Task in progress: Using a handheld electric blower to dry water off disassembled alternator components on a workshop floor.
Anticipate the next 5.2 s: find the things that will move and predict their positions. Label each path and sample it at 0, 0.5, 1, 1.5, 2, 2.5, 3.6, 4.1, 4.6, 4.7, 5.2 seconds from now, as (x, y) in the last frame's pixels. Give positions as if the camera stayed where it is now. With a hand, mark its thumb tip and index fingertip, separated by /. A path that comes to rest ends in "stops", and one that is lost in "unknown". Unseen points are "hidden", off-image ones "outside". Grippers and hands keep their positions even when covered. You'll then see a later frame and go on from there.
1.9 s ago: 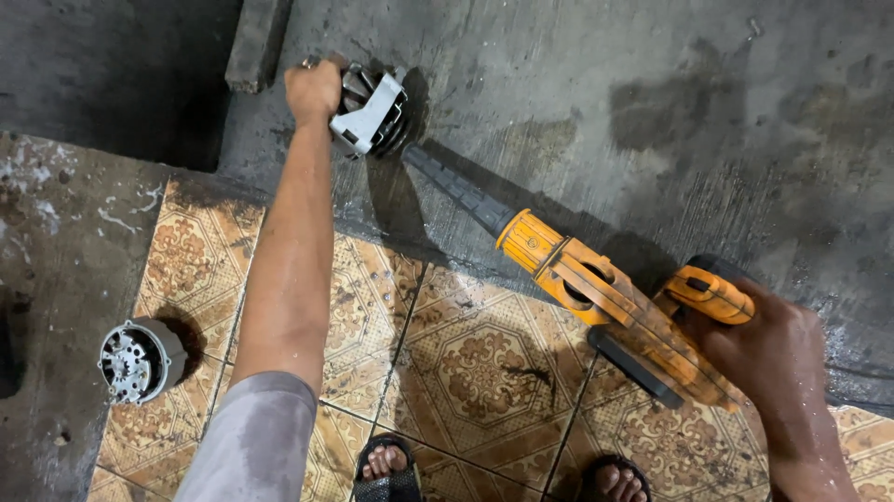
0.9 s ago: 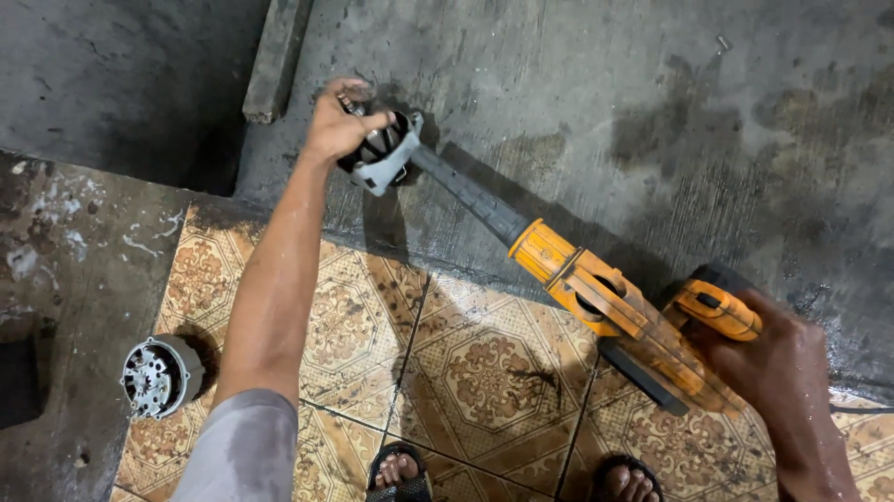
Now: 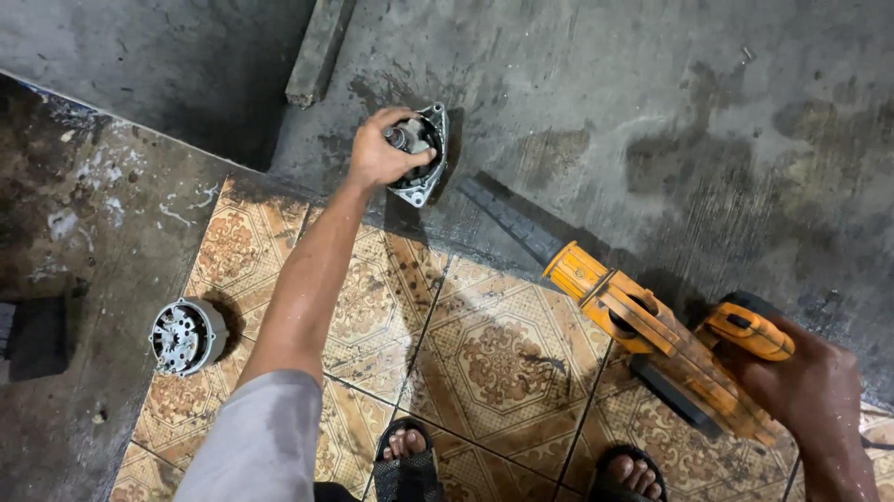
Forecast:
orange handheld electric blower: (640, 321) (634, 279) (645, 274) (628, 290) (625, 291) (640, 326) hidden hidden (628, 417) (621, 407) (606, 387)
alternator front housing with rotor: (415, 153) (401, 125) (395, 122) (398, 124) (400, 125) (395, 135) (430, 144) stops
round alternator rear housing with stator: (187, 336) (187, 336) (187, 336) (187, 336) (187, 336) (187, 336) (187, 336) (187, 336) (219, 316) (222, 309) (265, 268)
left hand: (431, 151)/(419, 118) (414, 99)/(403, 91) (400, 88)/(341, 88) (401, 81)/(347, 93) (398, 85)/(347, 100) (377, 102)/(366, 123) (345, 233)/(349, 222) (138, 355)/(138, 358) (184, 316)/(192, 323) (193, 309)/(194, 315) (238, 277)/(251, 275)
right hand: (722, 351)/(758, 317) (724, 293)/(738, 272) (733, 294)/(751, 272) (720, 317)/(744, 278) (716, 317)/(735, 281) (732, 346)/(749, 339) unknown

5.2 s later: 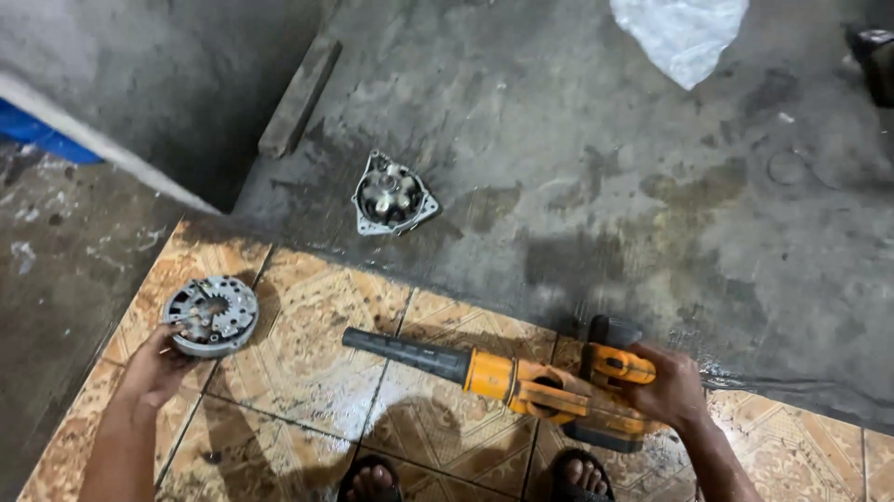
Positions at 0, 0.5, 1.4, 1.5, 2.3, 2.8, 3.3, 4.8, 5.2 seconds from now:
orange handheld electric blower: (552, 396) (558, 391) (549, 374) (551, 370) (553, 371) (555, 371) (559, 371) (555, 377) (558, 378)
round alternator rear housing with stator: (211, 315) (258, 273) (339, 262) (341, 263) (350, 264) (355, 268) (350, 270) (333, 278) (337, 282)
left hand: (179, 325)/(190, 325) (273, 262)/(249, 262) (358, 243)/(322, 224) (355, 233)/(332, 236) (355, 231)/(346, 231) (365, 231)/(354, 241) (363, 236)/(359, 244) (346, 240)/(333, 262) (355, 253)/(343, 268)
right hand: (617, 378)/(620, 357) (619, 380)/(627, 354) (615, 370)/(621, 345) (621, 369)/(621, 350) (623, 366)/(623, 356) (619, 377)/(638, 347) (621, 377)/(634, 356) stops

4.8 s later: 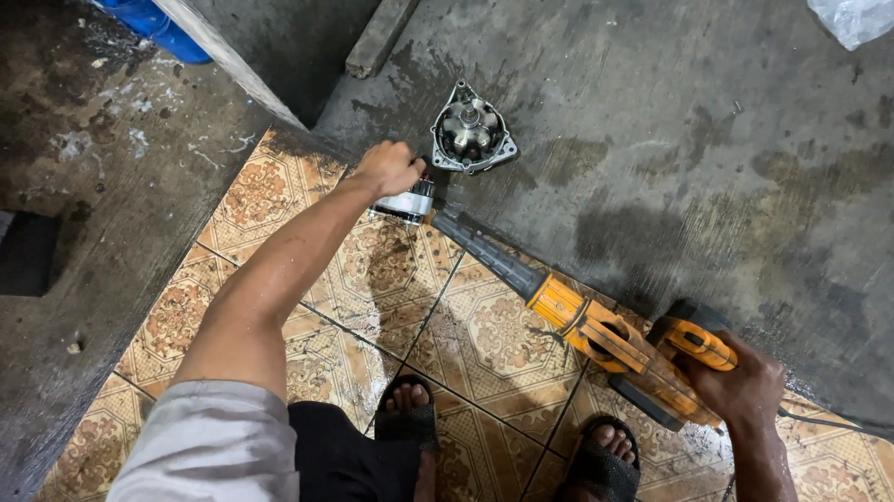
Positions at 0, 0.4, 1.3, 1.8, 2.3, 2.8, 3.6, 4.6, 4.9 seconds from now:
round alternator rear housing with stator: (405, 201) (408, 206) (415, 205) (411, 201) (385, 197) (384, 197) (390, 206) (419, 206) (422, 210)
left hand: (423, 165)/(408, 184) (430, 179)/(417, 192) (441, 181)/(421, 194) (429, 193)/(413, 171) (406, 179)/(401, 170) (409, 157)/(387, 180) (428, 193)/(405, 186) (452, 187)/(427, 189) (461, 199)/(447, 193)

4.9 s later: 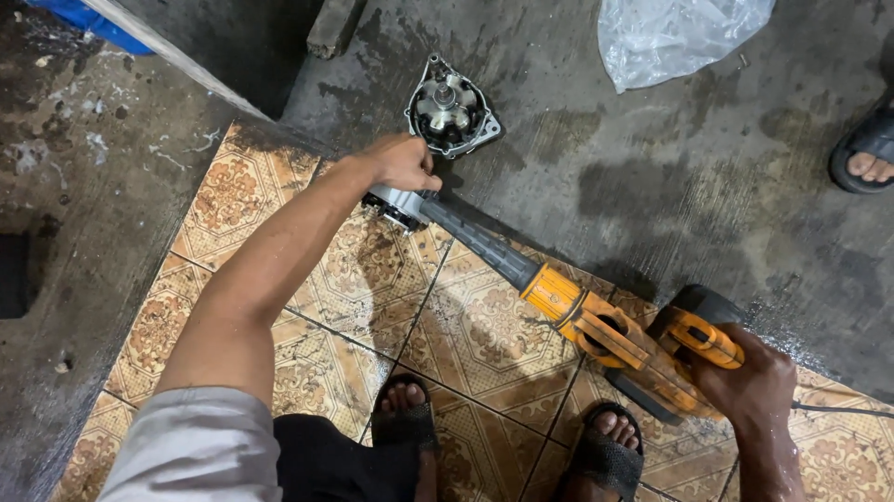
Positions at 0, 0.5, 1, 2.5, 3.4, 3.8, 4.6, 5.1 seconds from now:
orange handheld electric blower: (612, 336) (617, 344) (633, 349) (638, 341) (633, 343) (638, 346) (626, 351) (629, 351)
round alternator rear housing with stator: (401, 204) (394, 192) (419, 189) (427, 188) (414, 199) (412, 187) stops
left hand: (442, 189)/(427, 182) (453, 194)/(431, 208) (459, 142)/(432, 168) (463, 163)/(439, 173) (452, 182)/(423, 183) (438, 147)/(414, 163) (388, 142)/(389, 156) (382, 143)/(377, 160)
right hand: (693, 350)/(705, 328) (694, 361)/(715, 336) (708, 361)/(729, 339) (711, 360)/(736, 338) (714, 361)/(732, 339) (712, 359)/(732, 336) (708, 363)/(720, 344) (705, 366)/(724, 344)

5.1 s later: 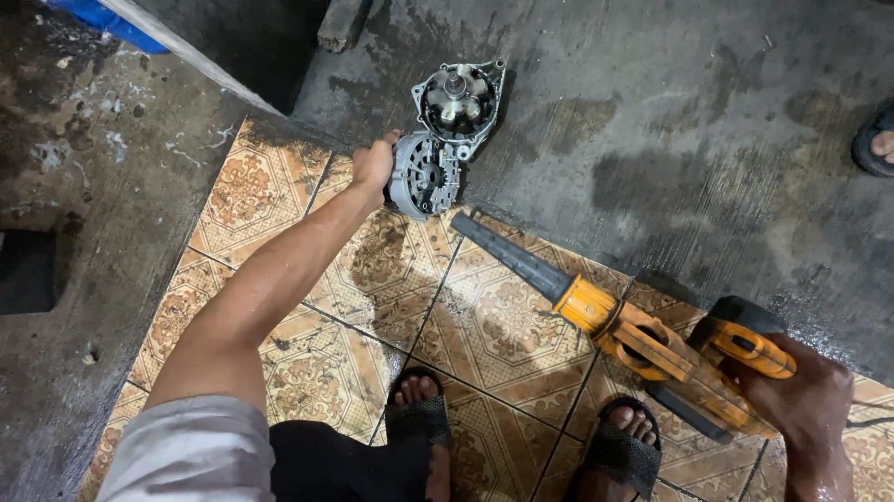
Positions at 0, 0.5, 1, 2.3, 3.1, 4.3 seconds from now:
orange handheld electric blower: (648, 346) (659, 349) (672, 363) (669, 364) (673, 362) (727, 409)
round alternator rear housing with stator: (423, 176) (407, 186) (402, 173) (438, 166) (428, 190) (579, 147)
left hand: (395, 136)/(390, 153) (392, 138)/(401, 158) (413, 133)/(373, 151) (408, 121)/(420, 139) (432, 138)/(430, 153) (583, 143)/(565, 152)
right hand: (729, 361)/(749, 338) (744, 371)/(765, 348) (752, 374)/(772, 362) (749, 377)/(777, 358) (754, 381)/(778, 359) (824, 463)/(859, 446)

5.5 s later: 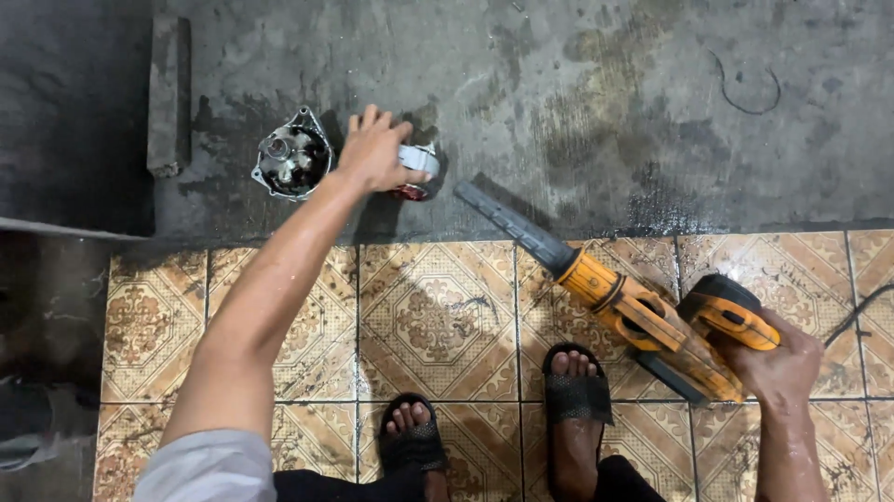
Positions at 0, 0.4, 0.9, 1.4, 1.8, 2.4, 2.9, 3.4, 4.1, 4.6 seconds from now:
orange handheld electric blower: (645, 317) (641, 313) (615, 279) (609, 279) (609, 284) (600, 287) (602, 299) (596, 294) (592, 283) (594, 276)
round alternator rear housing with stator: (413, 170) (409, 180) (391, 177) stops
left hand: (430, 179)/(411, 132) (424, 141)/(397, 161) (400, 135)/(371, 139) (399, 136)/(371, 137) (399, 137)/(371, 136) (399, 138)/(372, 140) (398, 140)/(372, 160) (398, 139)/(373, 161) (400, 136)/(372, 138) (399, 137)/(373, 141)
right hand: (727, 335)/(757, 307) (724, 324)/(744, 296) (686, 274)/(702, 249) (683, 274)/(698, 250) (683, 277)/(700, 250) (675, 282)/(689, 250) (696, 298)/(701, 255) (685, 289)/(691, 253) (668, 277)/(684, 251) (672, 277)/(685, 258)

